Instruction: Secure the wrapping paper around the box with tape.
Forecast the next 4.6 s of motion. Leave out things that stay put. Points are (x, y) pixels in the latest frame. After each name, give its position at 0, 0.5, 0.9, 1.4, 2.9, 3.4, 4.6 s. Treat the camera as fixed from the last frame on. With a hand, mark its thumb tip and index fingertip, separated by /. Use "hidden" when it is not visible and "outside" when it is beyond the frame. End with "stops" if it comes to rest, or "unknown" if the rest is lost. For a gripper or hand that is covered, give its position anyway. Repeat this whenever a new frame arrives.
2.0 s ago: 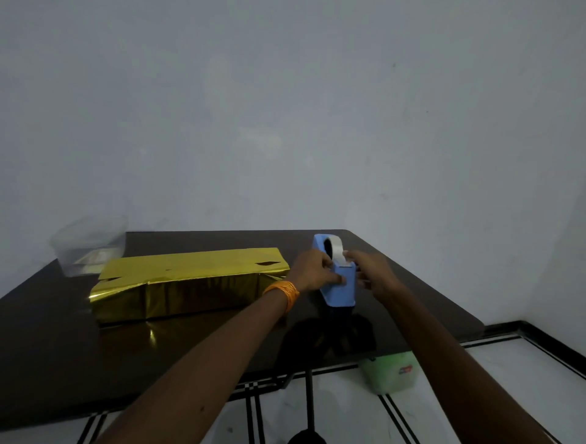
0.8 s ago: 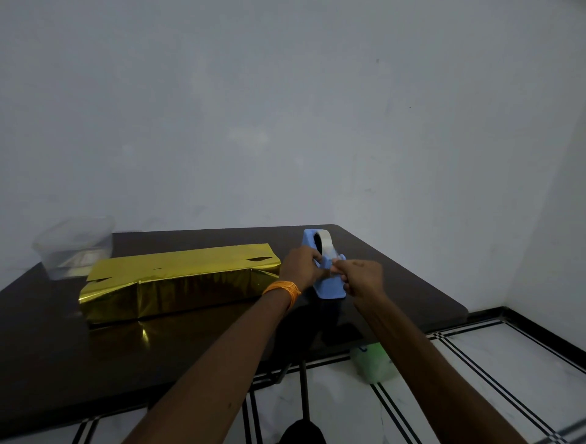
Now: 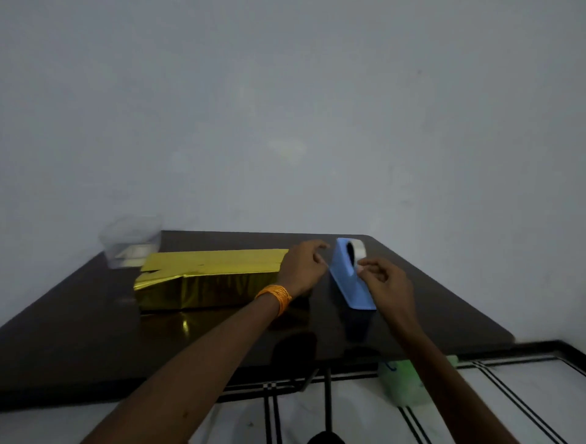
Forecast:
strip of clear tape: (360, 266) (210, 238) (202, 251) (211, 248) (191, 269) hidden hidden
left hand: (319, 263)/(326, 248) (192, 250)/(188, 250) (190, 262)/(179, 254) (184, 266)/(179, 259) (185, 266)/(178, 257) (183, 265)/(178, 258) (192, 262)/(178, 261)
right hand: (360, 270)/(359, 266) (204, 278)/(209, 233) (204, 276)/(204, 243) (209, 249)/(208, 242) (190, 266)/(190, 239) (200, 256)/(216, 247) (210, 255)/(218, 244)

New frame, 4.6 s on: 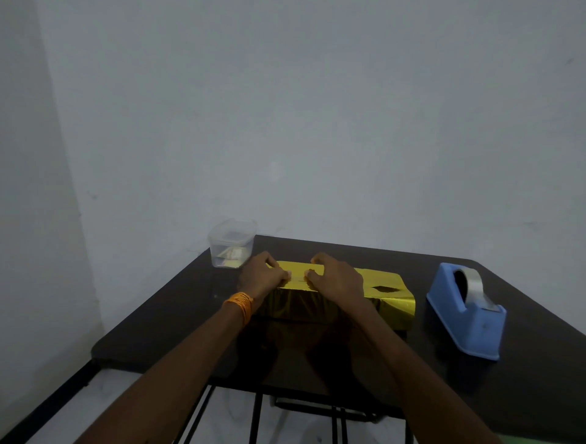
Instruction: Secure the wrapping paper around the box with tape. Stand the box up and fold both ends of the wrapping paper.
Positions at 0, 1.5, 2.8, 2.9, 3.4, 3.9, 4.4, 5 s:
box wrapped in gold foil paper: (331, 293) (319, 290) (341, 256) (342, 256) (354, 264) (347, 266) stops
left hand: (290, 272)/(278, 269) (302, 251)/(286, 273) (319, 255)/(317, 235) (322, 255)/(315, 235) (348, 278)/(336, 254) (333, 239)/(316, 215) (345, 250)/(324, 222) (385, 231)/(378, 248)
right hand: (308, 268)/(315, 257) (338, 280)/(336, 281) (369, 243)/(361, 242) (369, 241)/(361, 242) (333, 245)/(373, 217) (360, 252)/(375, 232) (365, 249)/(371, 227) (413, 251)/(418, 239)

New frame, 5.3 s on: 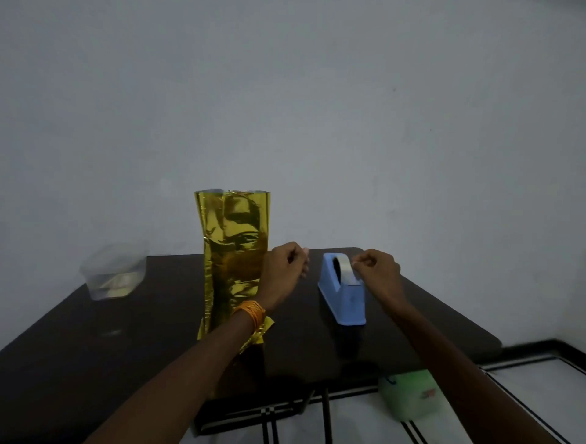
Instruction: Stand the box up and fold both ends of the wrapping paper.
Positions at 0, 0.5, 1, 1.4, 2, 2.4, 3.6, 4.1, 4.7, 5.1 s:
strip of clear tape: hidden hidden hidden hidden (359, 311) (341, 265) hidden (244, 194) (253, 193) (259, 194)
left hand: (306, 249)/(305, 264) (355, 299)/(342, 300) (354, 299)/(342, 290) (355, 300)/(339, 297) (352, 303)/(339, 296) (312, 264)/(320, 245) (208, 188)/(202, 181) (231, 216)/(239, 216) (228, 223)/(236, 223) (237, 228)/(238, 227)
right hand: (358, 265)/(353, 267) (353, 278)/(354, 289) (346, 272)/(351, 281) (353, 284)/(357, 291) (359, 312)/(365, 322) (340, 269)/(338, 267) (252, 207)/(246, 196) (250, 210)/(244, 195) (248, 223)/(250, 196) (245, 224)/(255, 199)

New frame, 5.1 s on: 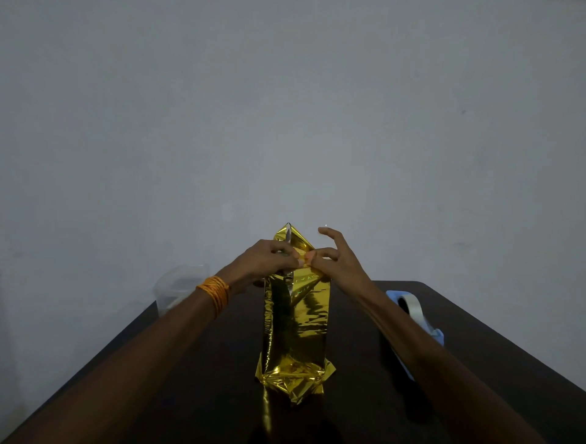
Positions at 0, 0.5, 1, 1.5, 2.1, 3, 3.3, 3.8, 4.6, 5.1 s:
strip of clear tape: (323, 227) (319, 227) (299, 242) (284, 251) hidden hidden hidden hidden hidden hidden
left hand: (301, 262)/(300, 259) (303, 260)/(296, 254) (299, 261)/(293, 252) (301, 260)/(294, 251) (301, 260)/(292, 251) (299, 262)/(293, 253) (301, 260)/(296, 253) (325, 216)/(323, 220) (429, 356)/(411, 337) (429, 356)/(411, 337)
right hand: (308, 258)/(318, 231) (310, 256)/(317, 229) (298, 245)/(296, 236) (288, 253)/(282, 214) (290, 257)/(278, 222) (302, 256)/(305, 249) (304, 256)/(309, 247) (363, 263)/(362, 259) (423, 324)/(425, 331) (420, 318)/(430, 330)

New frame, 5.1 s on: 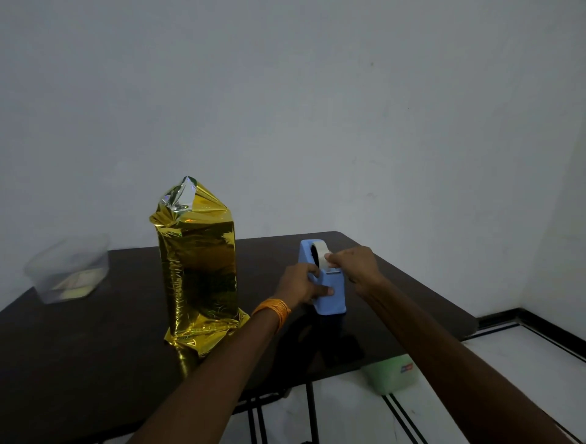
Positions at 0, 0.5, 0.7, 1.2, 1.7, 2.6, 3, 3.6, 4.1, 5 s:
strip of clear tape: hidden hidden hidden (327, 226) (210, 176) hidden hidden hidden hidden (229, 183)
left hand: (333, 292)/(320, 279) (334, 291)/(321, 279) (335, 291)/(320, 280) (281, 219)/(292, 212) (143, 185)/(185, 185) (126, 180)/(126, 169) (170, 213)/(178, 213) (185, 214)/(197, 214) (189, 215)/(200, 212) (192, 221)/(203, 213)
right hand: (326, 260)/(333, 269) (334, 280)/(341, 289) (336, 284)/(342, 295) (326, 233)/(323, 224) (210, 202)/(207, 178) (218, 200)/(217, 182) (216, 199)/(214, 181) (216, 199)/(215, 180) (210, 188)/(212, 173) (230, 204)/(228, 182)

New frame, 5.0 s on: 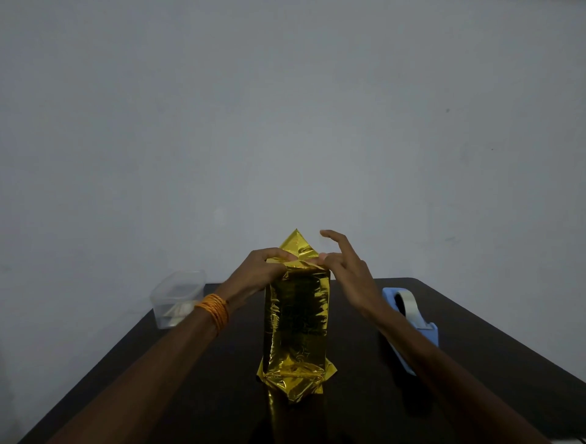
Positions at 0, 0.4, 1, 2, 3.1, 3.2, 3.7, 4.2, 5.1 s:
strip of clear tape: (322, 233) (323, 252) (299, 250) hidden hidden hidden hidden hidden hidden
left hand: (287, 266)/(296, 259) (288, 266)/(297, 256) (298, 261)/(302, 255) (297, 259)/(299, 254) (292, 262)/(284, 241) (295, 259)/(286, 242) (297, 261)/(288, 240) (290, 237)/(284, 244) (392, 296)/(396, 289)
right hand: (323, 253)/(321, 232) (321, 239)/(318, 240) (297, 248)/(288, 214) (306, 252)/(316, 230) (307, 259)/(310, 257) (306, 259)/(310, 258) (306, 259)/(310, 258) (311, 252)/(313, 257) (429, 307)/(435, 318)

